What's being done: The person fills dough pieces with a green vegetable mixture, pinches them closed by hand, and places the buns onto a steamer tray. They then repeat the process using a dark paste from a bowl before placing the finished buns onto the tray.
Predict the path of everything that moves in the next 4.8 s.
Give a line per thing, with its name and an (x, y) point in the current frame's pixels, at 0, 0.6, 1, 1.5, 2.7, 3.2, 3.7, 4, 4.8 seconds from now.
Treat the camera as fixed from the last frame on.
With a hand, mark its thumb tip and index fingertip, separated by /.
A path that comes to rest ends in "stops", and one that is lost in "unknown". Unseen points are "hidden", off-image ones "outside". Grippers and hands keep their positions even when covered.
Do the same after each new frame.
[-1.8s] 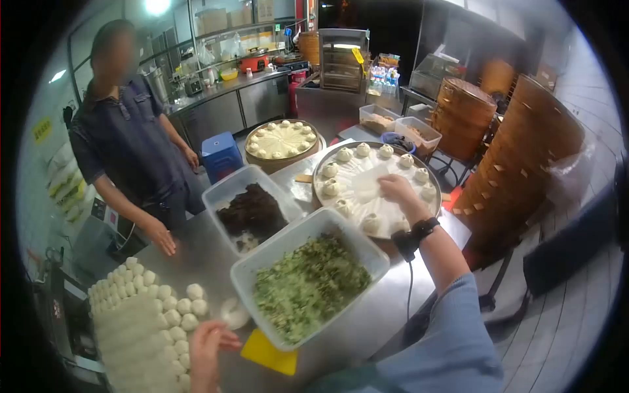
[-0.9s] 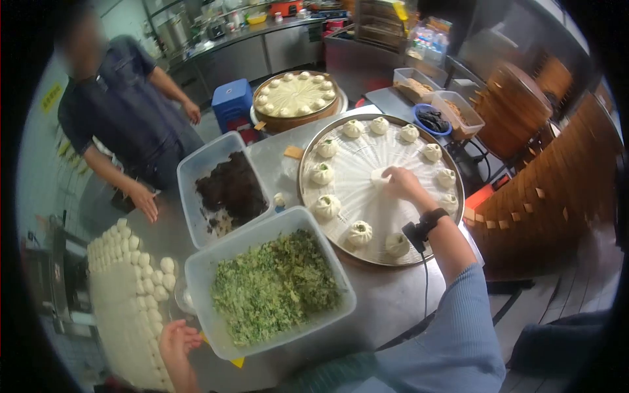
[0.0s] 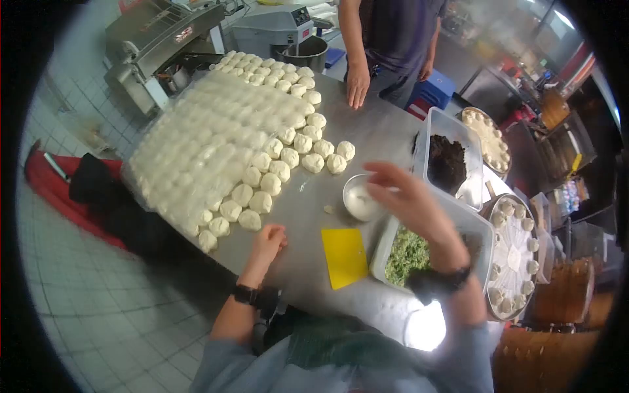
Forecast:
white dough piece: (336, 163) (337, 165) (317, 172) (286, 248) (269, 250) (340, 263) (405, 259) (411, 261) (407, 246)
metal filling spoon: hidden hidden hidden hidden hidden (452, 278) (454, 276) (454, 273) (454, 263)
left hand: (280, 230)/(283, 227) (259, 231)/(265, 232) (276, 218)/(284, 213) (278, 250)/(278, 244) (252, 226)/(254, 222) (343, 242)/(364, 232) (413, 254)/(411, 246) (420, 258)/(421, 247) (416, 253)/(413, 236)
right hand: (372, 188)/(367, 170) (337, 159)/(351, 165) (312, 170)/(327, 165) (287, 251)/(291, 248) (283, 256)/(286, 247) (462, 278)/(461, 276) (463, 282)/(463, 283) (446, 290)/(444, 291) (465, 276)/(460, 275)

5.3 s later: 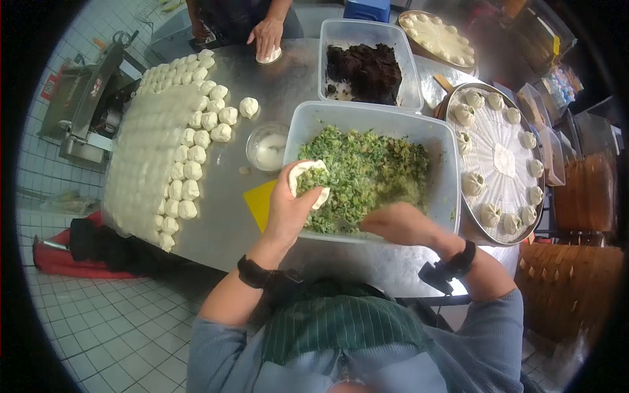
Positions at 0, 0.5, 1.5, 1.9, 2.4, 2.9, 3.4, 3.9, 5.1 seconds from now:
white dough piece: (310, 183) (329, 183) (308, 177) (326, 188) (337, 208) (339, 219) (338, 225) (338, 215) (337, 214)
metal filling spoon: (362, 226) (358, 189) (396, 184) (412, 200) (437, 211) stops
left hand: (318, 187)/(310, 163) (347, 182)/(340, 165) (318, 178)/(313, 159) (334, 190)/(335, 167) (323, 192)/(341, 184) (342, 216)/(349, 192) (339, 232)/(355, 209) (333, 207)/(345, 194) (334, 217)/(345, 201)
right hand: (369, 225)/(367, 224) (385, 208)/(381, 204) (423, 194)/(421, 195) (426, 205)/(425, 208) (361, 215)/(360, 192) (363, 213)/(360, 199) (354, 218)/(355, 203) (357, 212)/(357, 198) (351, 209)/(352, 194)

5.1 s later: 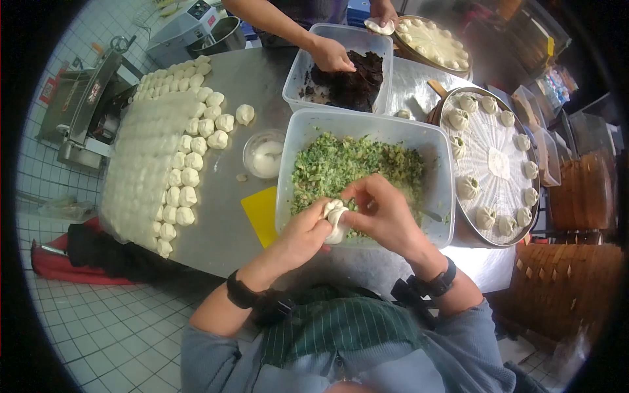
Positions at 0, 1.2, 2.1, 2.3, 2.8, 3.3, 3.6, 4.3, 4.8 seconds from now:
white dough piece: (333, 220) (331, 217) (318, 223) (315, 227) (289, 200) (256, 206) (264, 213) (286, 220) (262, 226)
left hand: (330, 223)/(341, 207) (329, 213)/(343, 199) (305, 178)/(332, 212) (305, 174)/(331, 216) (272, 129)/(307, 174) (221, 166)/(274, 193) (231, 173)/(283, 201) (258, 170)/(307, 199) (251, 171)/(294, 213)
right hand: (346, 215)/(348, 201) (342, 214)/(339, 197) (332, 220)/(328, 203) (334, 226)/(327, 210) (318, 208)/(305, 196) (326, 199)/(329, 192) (323, 192)/(326, 189) (314, 224)/(313, 212) (279, 220)/(265, 206)

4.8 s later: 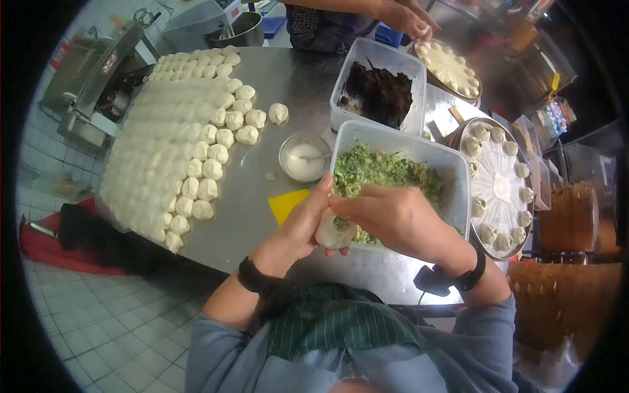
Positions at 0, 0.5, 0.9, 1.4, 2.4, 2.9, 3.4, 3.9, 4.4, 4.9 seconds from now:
white dough piece: (335, 228) (316, 207) (408, 225) (511, 187) (503, 187) stops
white dough piece: (202, 209) (202, 209) (202, 209) (202, 209) (202, 209) (202, 209) (202, 209) (202, 209) (202, 209) (192, 220)
left hand: (323, 174)/(358, 218) (307, 161)/(341, 195) (380, 171)/(398, 178) (398, 204)/(403, 212) (297, 200)/(298, 198) (289, 178)/(292, 179) (267, 204)/(266, 202) (293, 210)/(289, 204) (254, 213)/(252, 212) (196, 210)/(192, 214)
right hand: (358, 224)/(348, 210) (347, 224)/(343, 204) (406, 250)/(412, 195) (510, 187)/(511, 178) (490, 224)/(493, 209) (456, 269)/(457, 261) (466, 263)/(465, 256) (534, 243)/(530, 238) (532, 228)/(528, 223) (498, 216)/(493, 209)

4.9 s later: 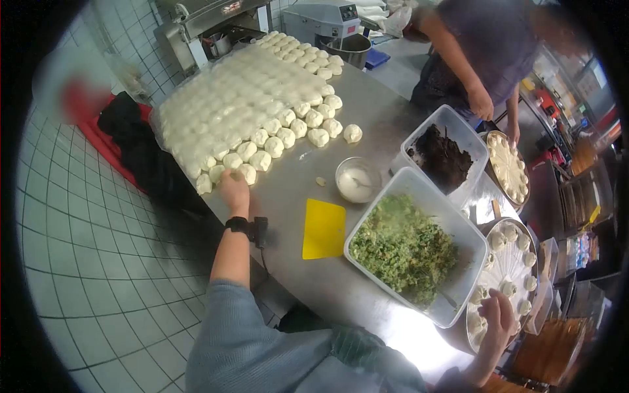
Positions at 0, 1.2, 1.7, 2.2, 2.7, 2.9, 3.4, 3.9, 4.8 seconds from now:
white dough piece: (232, 177) (260, 220) (276, 227) (272, 230) (267, 256) (302, 262) (374, 256) (380, 257) (402, 235)
metal filling spoon: (447, 299) (447, 299) (447, 299) (447, 299) (447, 299) (447, 299) (443, 279) (441, 276) (434, 270)
left hand: (241, 171)/(235, 172) (256, 221)/(256, 212) (264, 215)/(269, 222) (258, 207)/(263, 212) (253, 227)/(278, 227) (295, 240)/(310, 237) (379, 248)/(385, 233) (385, 249)/(383, 231) (409, 241)/(405, 227)
right hand: (496, 299)/(495, 293) (269, 233)/(270, 212) (280, 258)/(273, 236) (283, 226)/(288, 217) (274, 242)/(277, 235) (363, 258)/(367, 242) (451, 296)/(449, 294) (418, 284)/(417, 282) (452, 288)/(445, 290)

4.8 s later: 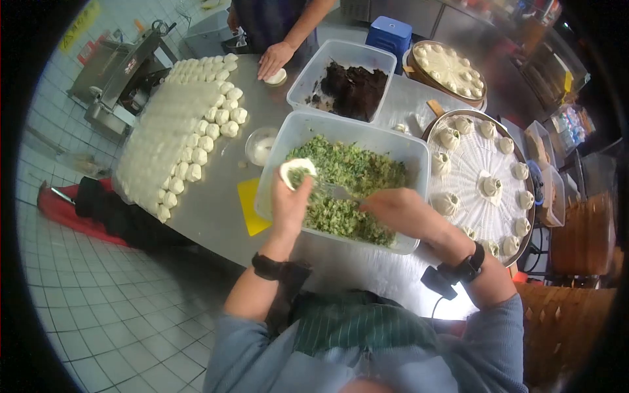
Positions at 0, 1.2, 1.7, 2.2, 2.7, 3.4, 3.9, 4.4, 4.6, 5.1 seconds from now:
white dough piece: (298, 174) (327, 183) (330, 186) (354, 209) (361, 217) (360, 218) (362, 212) stops
metal filling spoon: (339, 193) (356, 192) (386, 203) hidden hidden hidden hidden hidden hidden hidden
left hand: (309, 176)/(300, 165) (343, 185)/(337, 169) (336, 186)/(337, 164) (360, 202)/(367, 185) (364, 214)/(374, 202) (362, 208)/(374, 194) (364, 211)/(377, 193) (359, 203)/(370, 197) (359, 194)/(372, 192) (359, 208)/(372, 196)
right hand: (371, 204)/(370, 210) (373, 205)/(375, 205) (396, 221)/(400, 219) (378, 204)/(379, 197) (375, 203)/(377, 193) (374, 207)/(377, 197) (375, 201)/(378, 191) (375, 201)/(377, 189) (373, 202)/(377, 193) (369, 204)/(371, 189)

